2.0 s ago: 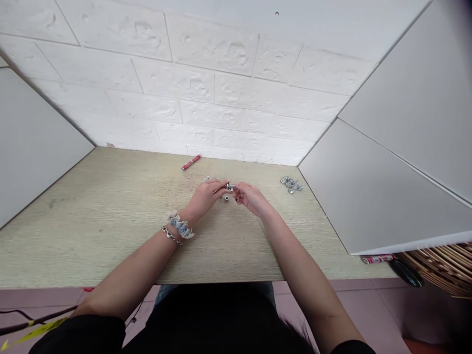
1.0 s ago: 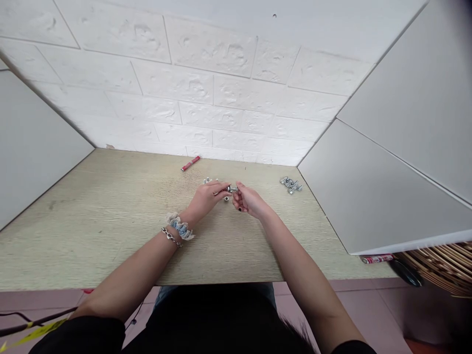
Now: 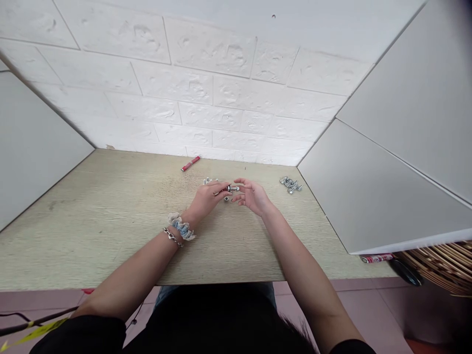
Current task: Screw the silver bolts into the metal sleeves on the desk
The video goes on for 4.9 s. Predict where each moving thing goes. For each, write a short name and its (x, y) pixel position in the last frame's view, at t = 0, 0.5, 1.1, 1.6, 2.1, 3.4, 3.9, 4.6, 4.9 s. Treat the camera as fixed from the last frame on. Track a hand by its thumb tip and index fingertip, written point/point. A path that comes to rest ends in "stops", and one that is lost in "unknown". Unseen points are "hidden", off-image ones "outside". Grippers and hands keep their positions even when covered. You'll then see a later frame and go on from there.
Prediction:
silver bolt: (229, 188) (227, 187) (218, 175) (218, 176) (220, 177) (221, 179) stops
metal sleeve: (235, 188) (233, 189) (232, 193) (231, 194) (229, 196) stops
left hand: (230, 193)/(232, 186) (229, 192)/(231, 185) (220, 179)/(219, 173) (219, 180)/(219, 173) (221, 182)/(221, 175) (223, 182)/(223, 175) stops
right hand: (241, 184)/(235, 183) (236, 182)/(234, 194) (230, 198)/(231, 193) (228, 200)/(225, 194) (227, 202)/(223, 196) (227, 202)/(224, 197) (227, 201)/(226, 200) stops

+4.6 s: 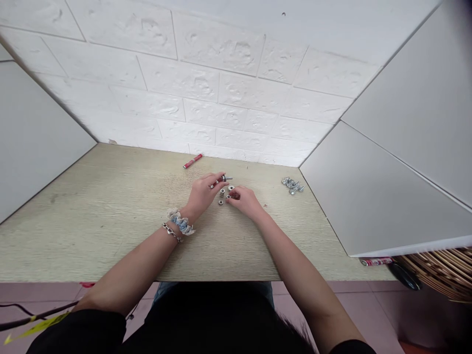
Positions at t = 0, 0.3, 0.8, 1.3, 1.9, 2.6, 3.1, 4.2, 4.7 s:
metal sleeve: (221, 202) (221, 202) (221, 202) (221, 202) (221, 202) (228, 196) stops
right hand: (228, 200)/(230, 199) (228, 199)/(230, 198) (228, 199)/(229, 198) (222, 204)/(225, 199) (220, 206)/(221, 202) (230, 197)/(231, 195) (229, 198)/(230, 197) stops

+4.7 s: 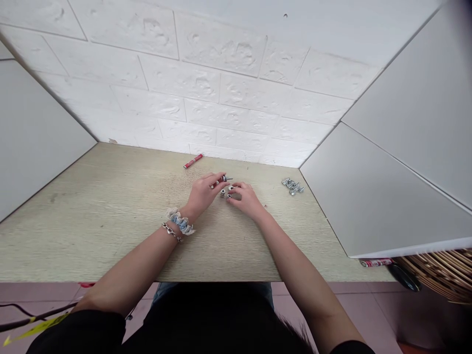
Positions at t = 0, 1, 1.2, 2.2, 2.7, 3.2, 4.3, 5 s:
left hand: (227, 183)/(227, 175) (227, 184)/(227, 176) (227, 184)/(227, 175) (228, 183)/(227, 175) (228, 184)/(227, 175) (228, 184)/(227, 176) (232, 190)/(235, 184) (233, 190)/(235, 183)
right hand: (228, 200)/(228, 196) (228, 201)/(227, 196) (227, 201)/(227, 196) (227, 200)/(227, 196) (227, 200)/(228, 196) (227, 201)/(227, 196) (233, 185)/(229, 186) (231, 188)/(229, 187)

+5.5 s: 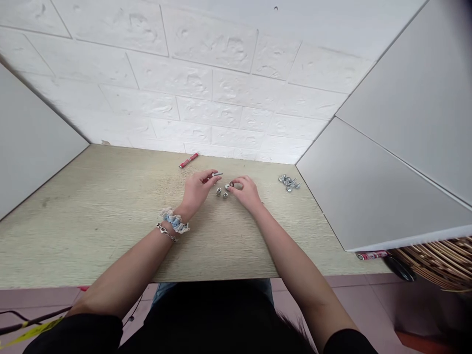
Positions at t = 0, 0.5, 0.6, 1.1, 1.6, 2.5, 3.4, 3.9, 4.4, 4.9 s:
silver bolt: (217, 175) (211, 170) (205, 166) (190, 163) hidden hidden hidden hidden hidden hidden
left hand: (221, 177)/(219, 174) (215, 170)/(214, 173) (208, 166)/(208, 171) (194, 164)/(192, 166) (193, 167)/(195, 164) (195, 170)/(197, 167) (201, 169)/(200, 174) (214, 178)/(215, 172) stops
right hand: (229, 187)/(231, 185) (226, 189)/(229, 187) (225, 189)/(228, 187) (224, 189)/(228, 183) (232, 180)/(231, 177) (244, 171)/(233, 181) stops

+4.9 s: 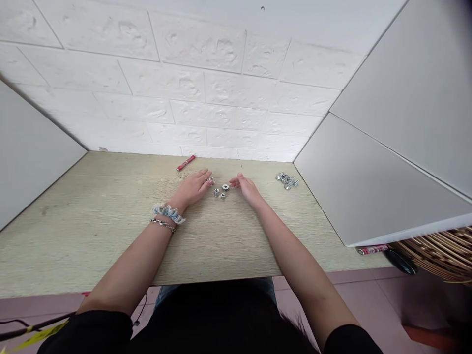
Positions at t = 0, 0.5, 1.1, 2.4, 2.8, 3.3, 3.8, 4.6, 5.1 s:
silver bolt: hidden hidden hidden (241, 170) (220, 181) (224, 186) stops
left hand: (212, 181)/(212, 172) (208, 177)/(209, 175) (205, 175)/(208, 170) (215, 182)/(216, 167) (223, 186)/(224, 178) (226, 190)/(227, 184) (227, 191)/(229, 190) (225, 190)/(229, 188) (227, 189)/(229, 196)
right hand: (239, 172)/(229, 183) (238, 173)/(229, 183) (253, 173)/(250, 172) (247, 177)/(238, 169) (228, 190)/(219, 178) (228, 183)/(228, 194) (227, 184)/(229, 196) (227, 182)/(224, 194) (226, 184)/(226, 194)

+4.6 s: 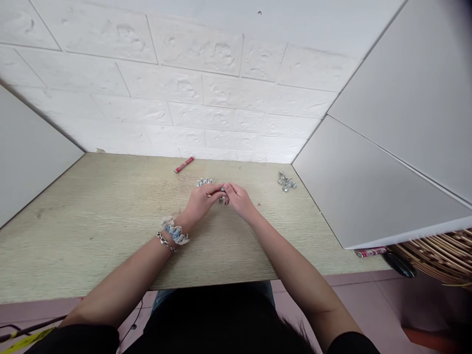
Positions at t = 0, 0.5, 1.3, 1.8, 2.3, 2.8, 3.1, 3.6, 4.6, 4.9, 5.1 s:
right hand: (225, 184)/(223, 196) (224, 187)/(224, 197) (226, 184)/(227, 200) (227, 184)/(227, 195) (225, 196)/(228, 188) (225, 192)/(225, 201) (229, 187)/(229, 197) (228, 193)/(227, 185) (226, 188)/(228, 195) (229, 183)/(232, 200) (225, 185)/(229, 195)

